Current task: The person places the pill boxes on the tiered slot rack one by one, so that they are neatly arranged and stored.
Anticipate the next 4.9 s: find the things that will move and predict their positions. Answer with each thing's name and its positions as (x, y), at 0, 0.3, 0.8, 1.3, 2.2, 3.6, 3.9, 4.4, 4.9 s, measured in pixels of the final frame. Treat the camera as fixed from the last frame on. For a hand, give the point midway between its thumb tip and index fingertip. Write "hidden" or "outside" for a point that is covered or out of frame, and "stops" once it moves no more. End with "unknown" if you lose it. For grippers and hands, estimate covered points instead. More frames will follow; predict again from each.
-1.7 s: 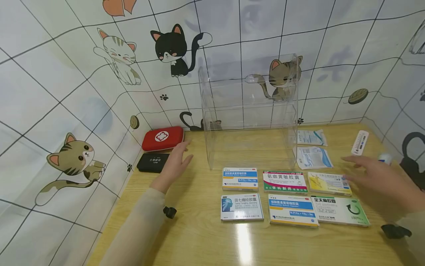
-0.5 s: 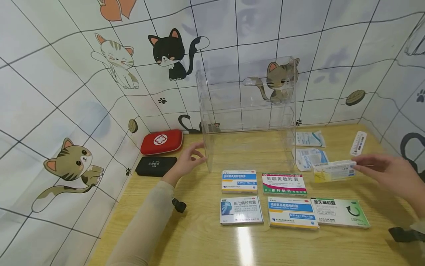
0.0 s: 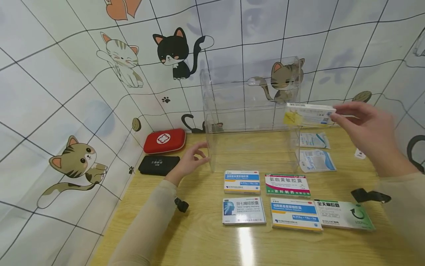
yellow and white medicine box: (309, 115) (274, 84) (238, 63) (226, 77) stops
green and white medicine box: (343, 215) (343, 215) (343, 215) (343, 215) (343, 215) (346, 213) (344, 194) (325, 123) (298, 58)
right hand: (336, 111) (298, 79) (258, 57) (243, 70) (316, 139) (367, 207) (372, 189) (357, 123) (326, 54)

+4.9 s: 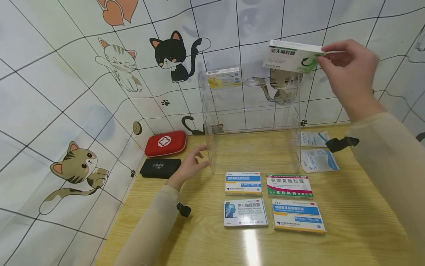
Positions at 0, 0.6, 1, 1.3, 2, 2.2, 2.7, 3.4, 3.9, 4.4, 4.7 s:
green and white medicine box: (294, 57) (272, 56) (271, 68) stops
pink, green and white medicine box: (290, 185) (290, 185) (290, 185) (290, 185) (290, 185) (290, 185) (290, 186) (291, 180) (269, 136) (240, 93) (230, 92)
right hand: (324, 52) (294, 47) (292, 56) (297, 73) (307, 165) (309, 176) (306, 183) (312, 175) (292, 134) (262, 87) (249, 86)

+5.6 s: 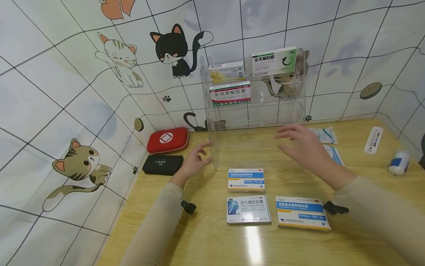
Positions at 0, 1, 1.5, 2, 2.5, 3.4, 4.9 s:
large blue, white and orange medicine box: (303, 214) (303, 214) (306, 214) (300, 163) (284, 103) (278, 82) (273, 86)
right hand: (280, 142) (321, 213) (325, 209) (328, 161) (315, 97) (301, 70) (266, 170)

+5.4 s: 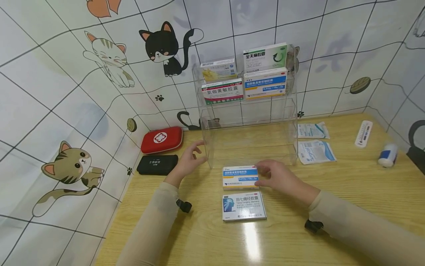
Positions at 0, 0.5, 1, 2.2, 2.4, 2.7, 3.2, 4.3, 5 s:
small blue, white and orange medicine box: (240, 177) (241, 177) (240, 176) (225, 115) stops
white medicine box with blue head picture: (244, 206) (244, 206) (244, 206) (244, 206) (244, 206) (244, 206) (244, 206) (251, 182) (271, 94)
right hand: (257, 175) (258, 175) (257, 168) (241, 107) (245, 110) (250, 139) (262, 192) (270, 175) (297, 91)

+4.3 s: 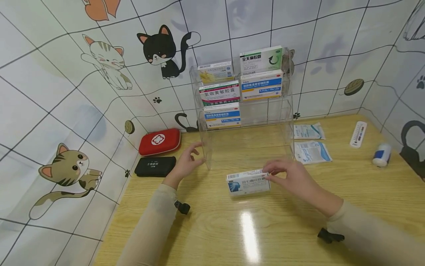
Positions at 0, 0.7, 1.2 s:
white medicine box with blue head picture: (248, 183) (267, 96) (264, 109)
right hand: (267, 176) (292, 93) (285, 103)

